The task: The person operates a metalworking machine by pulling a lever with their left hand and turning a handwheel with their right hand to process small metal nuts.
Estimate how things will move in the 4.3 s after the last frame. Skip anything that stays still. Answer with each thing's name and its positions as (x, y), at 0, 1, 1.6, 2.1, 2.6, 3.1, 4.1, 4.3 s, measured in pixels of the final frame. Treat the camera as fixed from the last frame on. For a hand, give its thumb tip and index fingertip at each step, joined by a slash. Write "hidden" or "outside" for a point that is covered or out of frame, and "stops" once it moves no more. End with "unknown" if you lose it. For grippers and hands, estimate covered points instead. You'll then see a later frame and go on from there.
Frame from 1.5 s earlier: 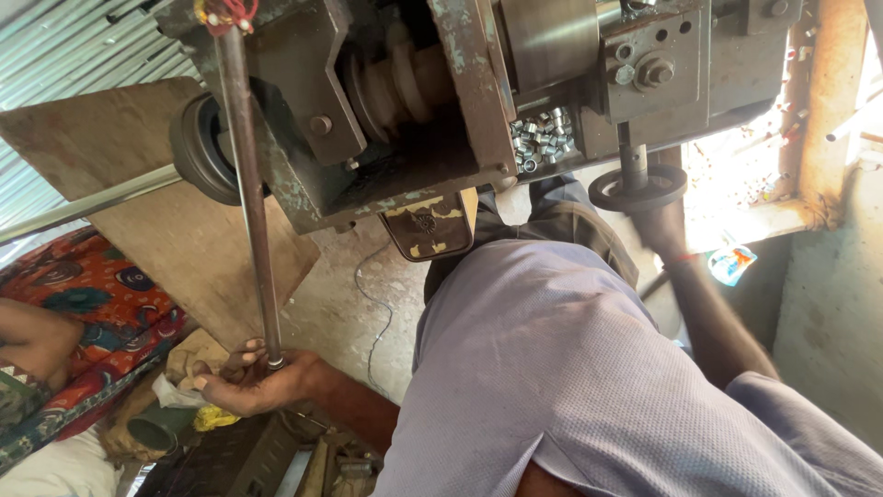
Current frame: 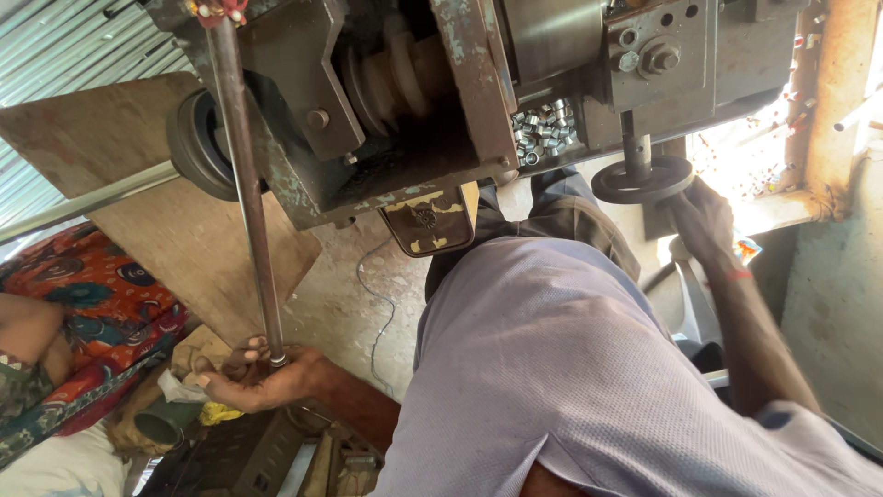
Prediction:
left hand: (217, 388)/(198, 364) (214, 391)/(201, 355) (237, 374)/(204, 371) (255, 351)/(217, 371) (224, 384)/(243, 361) (222, 386)/(196, 369) (210, 386)/(200, 354) (215, 383)/(205, 353)
right hand: (656, 184)/(646, 179) (596, 194)/(595, 185) (719, 164)/(664, 192) (585, 179)/(596, 185) (608, 179)/(608, 169) (648, 176)/(640, 167) (723, 165)/(669, 199) (637, 175)/(620, 196)

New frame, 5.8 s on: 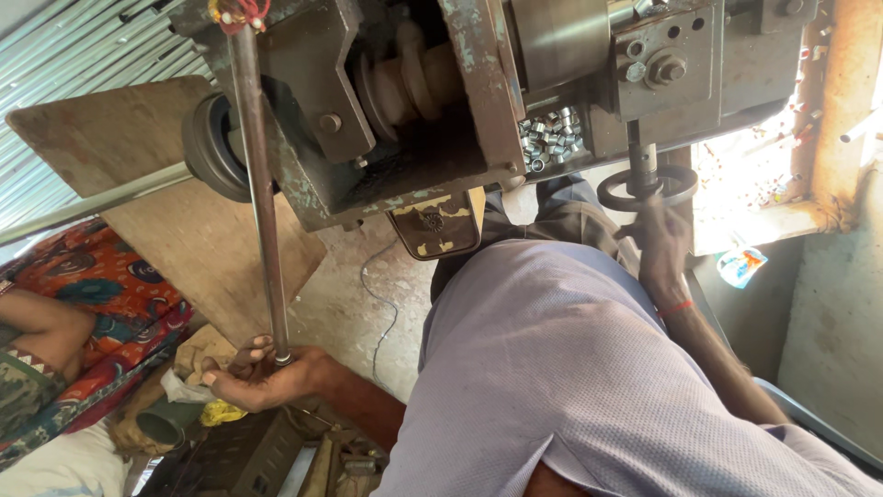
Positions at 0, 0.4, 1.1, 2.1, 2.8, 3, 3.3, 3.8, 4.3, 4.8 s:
left hand: (222, 387)/(208, 354) (215, 384)/(209, 352) (239, 379)/(210, 362) (219, 389)/(207, 357) (246, 365)/(211, 367) (239, 375)/(212, 363) (217, 381)/(211, 352) (260, 348)/(218, 372) (228, 373)/(198, 360) (230, 379)/(204, 364)
right hand: (648, 188)/(624, 213) (722, 181)/(668, 211) (601, 184)/(608, 185) (643, 185)/(652, 165) (721, 179)/(669, 206) (734, 173)/(681, 207) (610, 188)/(612, 196) (621, 217)/(605, 207) (627, 200)/(613, 206) (691, 186)/(646, 206)

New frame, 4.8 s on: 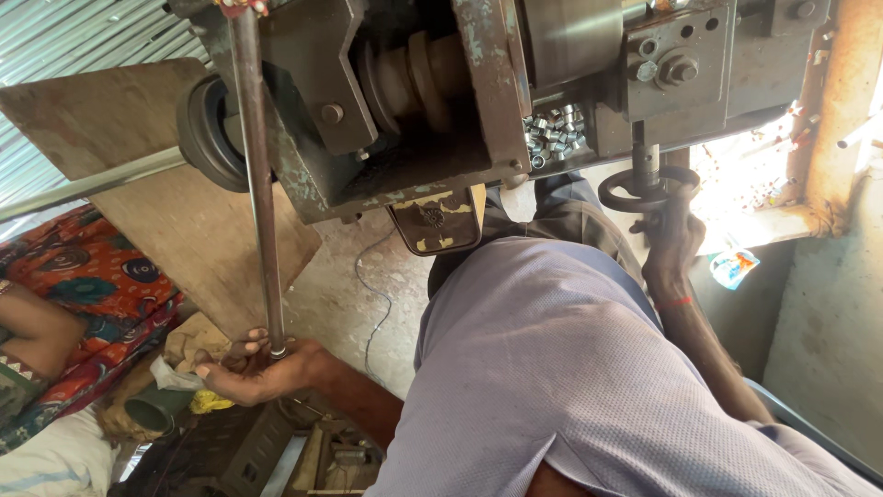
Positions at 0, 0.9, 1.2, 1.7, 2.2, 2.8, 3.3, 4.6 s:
left hand: (222, 370)/(197, 354) (204, 372)/(202, 343) (244, 350)/(207, 362) (257, 338)/(212, 371) (240, 348)/(206, 362) (236, 357)/(208, 359) (235, 353)/(203, 358) (222, 374)/(190, 356)
right hand: (691, 187)/(645, 206) (644, 184)/(627, 200) (667, 182)/(659, 174) (613, 183)/(616, 174) (608, 199)/(612, 196) (723, 184)/(664, 201) (683, 180)/(647, 207) (634, 182)/(624, 177)

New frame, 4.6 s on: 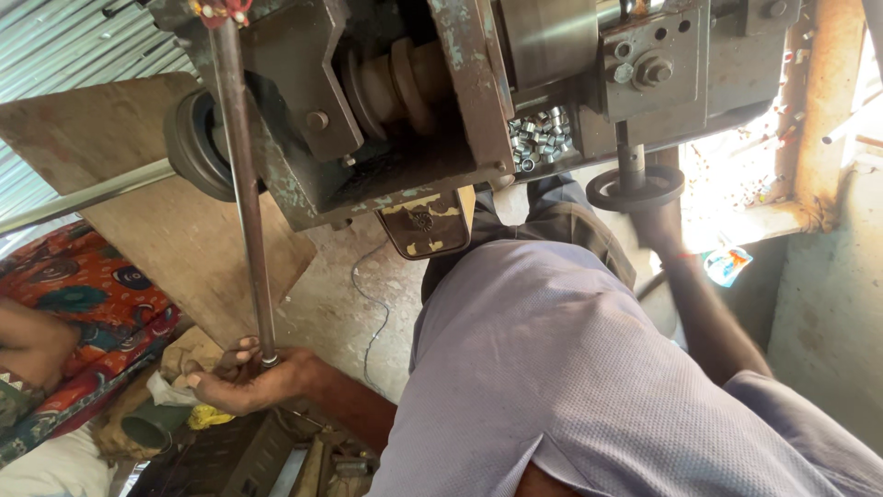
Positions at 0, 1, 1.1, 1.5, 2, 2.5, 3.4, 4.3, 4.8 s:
left hand: (217, 385)/(184, 368) (196, 383)/(192, 356) (207, 372)/(187, 356) (202, 392)/(186, 366) (226, 362)/(188, 373) (196, 384)/(193, 355) (189, 387)/(190, 357) (216, 372)/(186, 367) (239, 352)/(203, 373)
right hand: (623, 182)/(612, 178) (600, 192)/(596, 204) (570, 186)/(585, 197) (592, 206)/(586, 203) (605, 201)/(604, 187) (661, 183)/(631, 210) (573, 187)/(584, 200) (607, 206)/(600, 194) (662, 185)/(628, 213)

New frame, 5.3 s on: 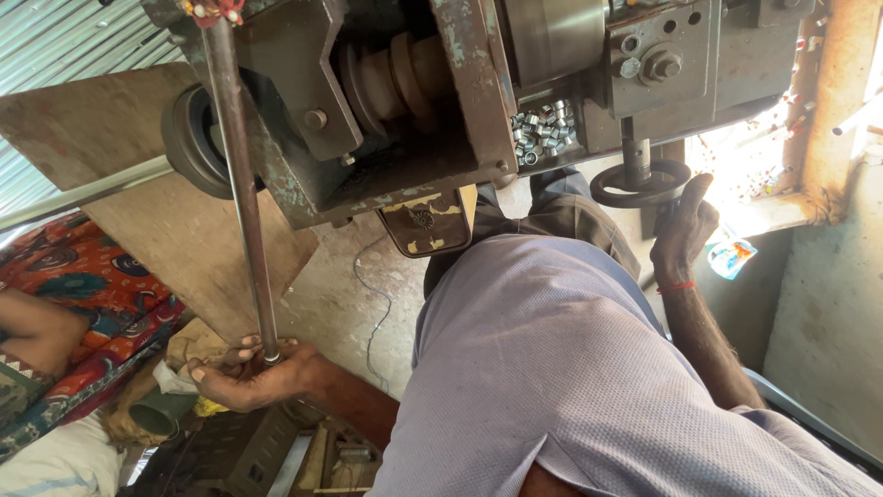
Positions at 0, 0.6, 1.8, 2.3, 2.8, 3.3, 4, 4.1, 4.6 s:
left hand: (196, 377)/(196, 347) (201, 379)/(193, 351) (220, 375)/(195, 356) (218, 376)/(202, 355) (242, 346)/(207, 366) (236, 361)/(199, 369) (240, 357)/(206, 363) (232, 361)/(198, 364) (221, 365)/(191, 358)
right hand: (715, 172)/(664, 209) (633, 218)/(617, 209) (698, 179)/(645, 192) (728, 169)/(666, 200) (632, 174)/(628, 178) (610, 179)/(610, 167) (640, 180)/(616, 205) (679, 177)/(644, 184) (727, 162)/(669, 199)

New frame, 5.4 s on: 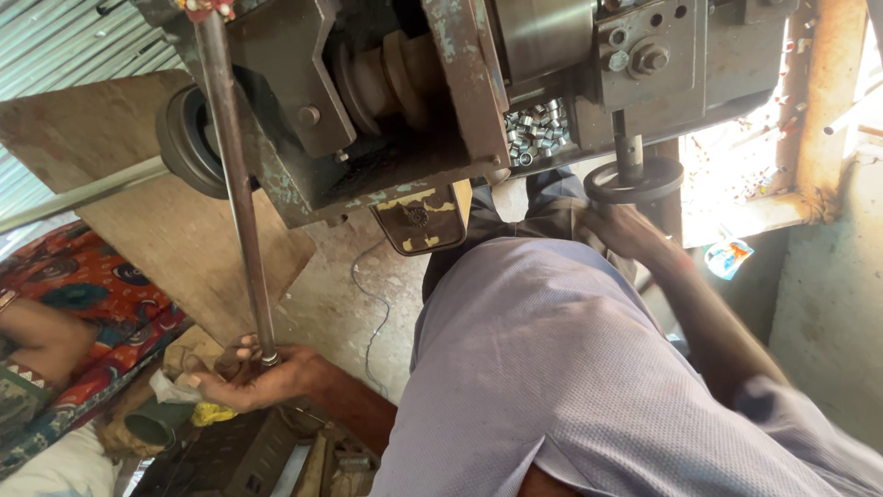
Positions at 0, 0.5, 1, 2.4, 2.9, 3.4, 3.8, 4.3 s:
left hand: (244, 347)/(206, 372) (237, 342)/(197, 367) (233, 358)/(195, 365) (260, 347)/(223, 379) (212, 375)/(192, 353) (241, 343)/(203, 357) (205, 379)/(196, 354) (234, 353)/(194, 369)
right hand: (578, 208)/(590, 201) (603, 191)/(601, 174) (653, 176)/(624, 198) (609, 175)/(607, 154) (636, 175)/(630, 162) (688, 171)/(638, 193) (715, 166)/(661, 197) (606, 176)/(609, 183)

